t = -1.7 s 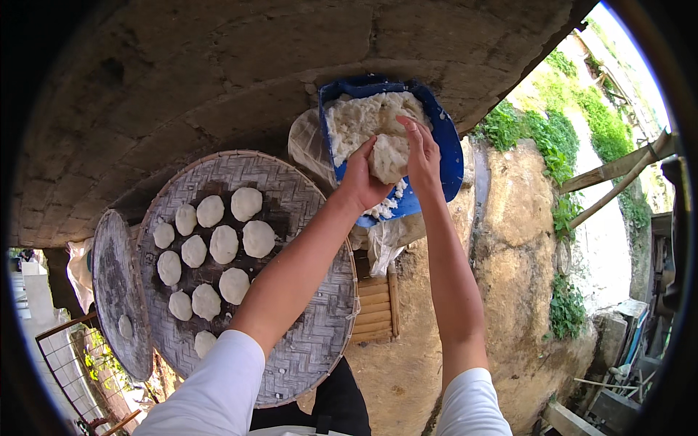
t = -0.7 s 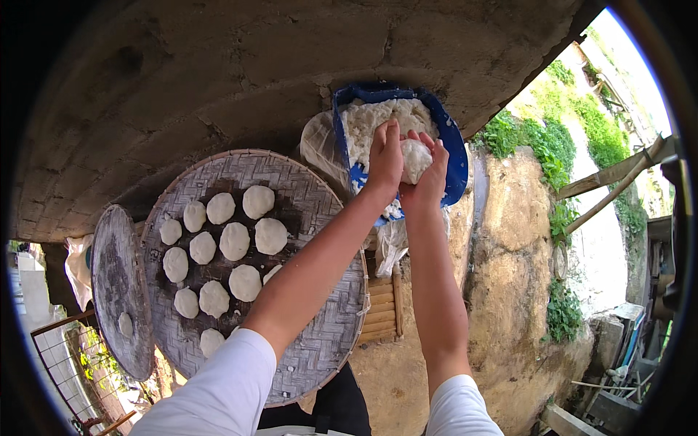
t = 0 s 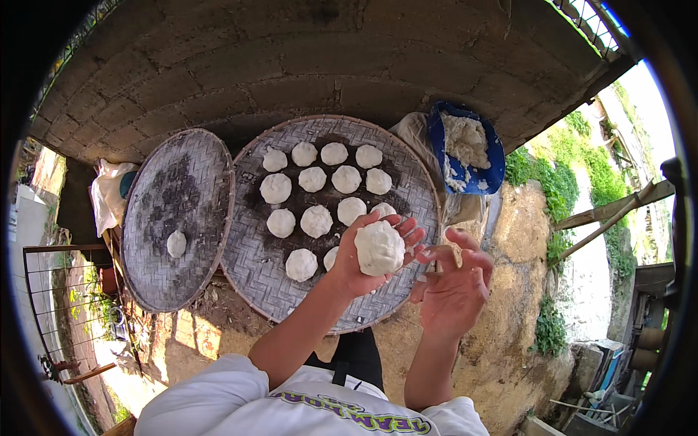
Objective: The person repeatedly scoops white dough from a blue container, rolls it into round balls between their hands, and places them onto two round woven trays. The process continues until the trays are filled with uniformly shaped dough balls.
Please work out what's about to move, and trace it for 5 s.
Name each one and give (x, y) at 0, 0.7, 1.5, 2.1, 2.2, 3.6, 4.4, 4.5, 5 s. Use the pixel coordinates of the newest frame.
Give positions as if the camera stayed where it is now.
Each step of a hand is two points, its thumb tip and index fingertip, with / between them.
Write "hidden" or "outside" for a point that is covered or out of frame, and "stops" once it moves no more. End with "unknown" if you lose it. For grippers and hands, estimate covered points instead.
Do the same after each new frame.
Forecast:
white dough ball: (378, 249) (305, 416) (197, 411) (115, 299) (107, 299) (168, 249) (156, 248) stops
left hand: (370, 212)/(394, 218) (318, 431)/(319, 417) (163, 362)/(196, 344) (98, 273)/(118, 260) (101, 266)/(120, 260) (161, 237)/(163, 231) (173, 270)/(171, 256) (185, 281)/(183, 268) (221, 330)/(214, 322)
right hand: (482, 276)/(463, 253) (363, 361)/(327, 324) (205, 423)/(191, 380) (122, 283)/(130, 266) (109, 287)/(118, 268) (172, 261)/(182, 260) (367, 363)/(365, 357) (415, 331)/(413, 324) (467, 176)/(468, 171)

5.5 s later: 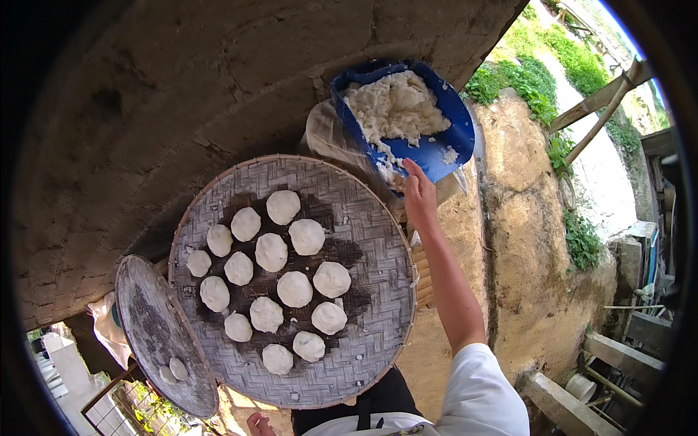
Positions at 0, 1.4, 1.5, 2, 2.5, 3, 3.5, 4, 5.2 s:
left hand: (264, 415)/(259, 411) (409, 190)/(396, 176) (407, 189)/(395, 175) (411, 208)/(409, 188) (402, 199)/(399, 185) (397, 182)/(396, 175) (377, 134)/(376, 119) (348, 133)/(338, 124) (342, 186)/(343, 180)
right hand: (409, 178)/(408, 162) (426, 183)/(422, 176) (425, 183)/(423, 177) (424, 183)/(422, 176) (425, 184)/(423, 177) (426, 187)/(422, 177) (398, 156)/(396, 150) (370, 151)/(366, 152) (426, 133)/(430, 127)

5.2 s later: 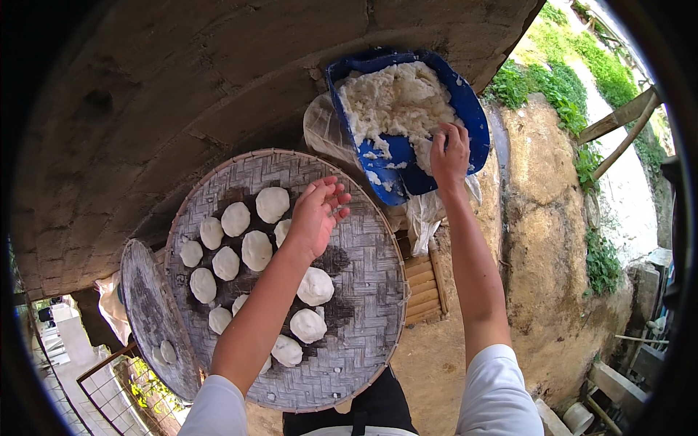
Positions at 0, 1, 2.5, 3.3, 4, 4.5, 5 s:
white dough ball: (426, 153) (426, 124) (402, 146) (442, 136) (394, 235) outside outside
left hand: (331, 186)/(333, 180) (355, 214)/(362, 207) (386, 115)/(400, 119) (411, 117)/(407, 95) (342, 181)/(397, 176) (176, 406)/(204, 404) outside
right hand: (435, 131)/(441, 125) (437, 105)/(435, 102) (424, 115)/(420, 110) (459, 121)/(446, 117) (414, 230)/(419, 191) outside/(189, 435) outside

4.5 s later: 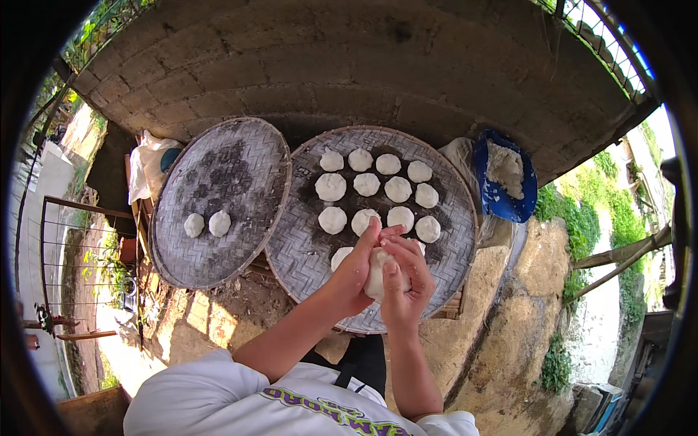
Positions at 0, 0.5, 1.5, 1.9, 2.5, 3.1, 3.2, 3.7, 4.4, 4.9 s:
white dough ball: (382, 272) (172, 320) (113, 256) (104, 228) (101, 205) (121, 205) (126, 210) (177, 231) (175, 226) (175, 226)
left hand: (365, 220)/(400, 229) (141, 282)/(158, 249) (130, 201)/(156, 198) (122, 189)/(151, 190) (124, 173)/(140, 176) (131, 180)/(147, 183) (144, 196)/(156, 200) (188, 225)/(194, 227) (187, 236)/(181, 222) (204, 292)/(196, 282)
right hand: (394, 260)/(395, 239) (222, 278)/(203, 259) (133, 229)/(143, 209) (130, 203)/(139, 194) (120, 188)/(127, 179) (144, 190)/(151, 184) (146, 197)/(154, 190) (198, 230)/(194, 230) (284, 341)/(284, 341) (363, 395)/(370, 390)

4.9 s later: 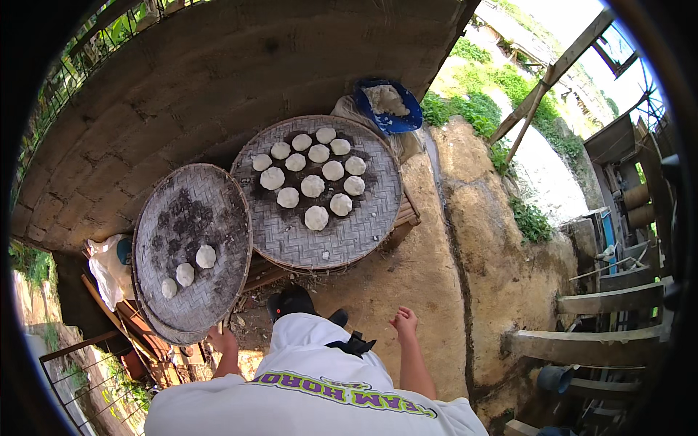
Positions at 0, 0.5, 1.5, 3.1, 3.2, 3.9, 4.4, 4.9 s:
white dough ball: hidden hidden hidden (405, 97) (404, 96) (343, 223) (280, 329) (220, 318)
left hand: (224, 328)/(212, 326) (316, 244)/(314, 232) (362, 209)/(357, 204) (389, 90)/(395, 91) (388, 90)/(392, 92) (309, 235)/(315, 210) (247, 342)/(247, 316) (179, 314)/(190, 289)
right hand: (397, 314)/(399, 307) (420, 244)/(418, 244) (391, 121)/(389, 113) (405, 88)/(400, 91) (404, 88)/(399, 90) (352, 197)/(325, 193) (281, 316)/(258, 298) (198, 302)/(185, 300)

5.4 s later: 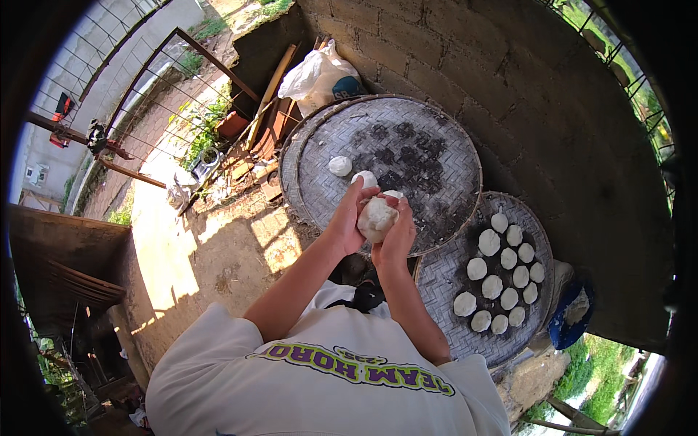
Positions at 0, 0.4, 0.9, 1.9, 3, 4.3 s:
white dough ball: (377, 219) (370, 168) (373, 169) (312, 150) (412, 177) (431, 198)
left hand: (355, 182)/(379, 191) (363, 145)/(379, 161) (385, 168)/(396, 185) (321, 153)/(324, 159) (414, 187)/(412, 183) (409, 306)/(416, 290)
right hand: (391, 207)/(383, 196) (391, 179)/(388, 170) (392, 192)/(401, 187) (344, 195)/(346, 198) (420, 186)/(417, 189) (422, 393)/(419, 390)

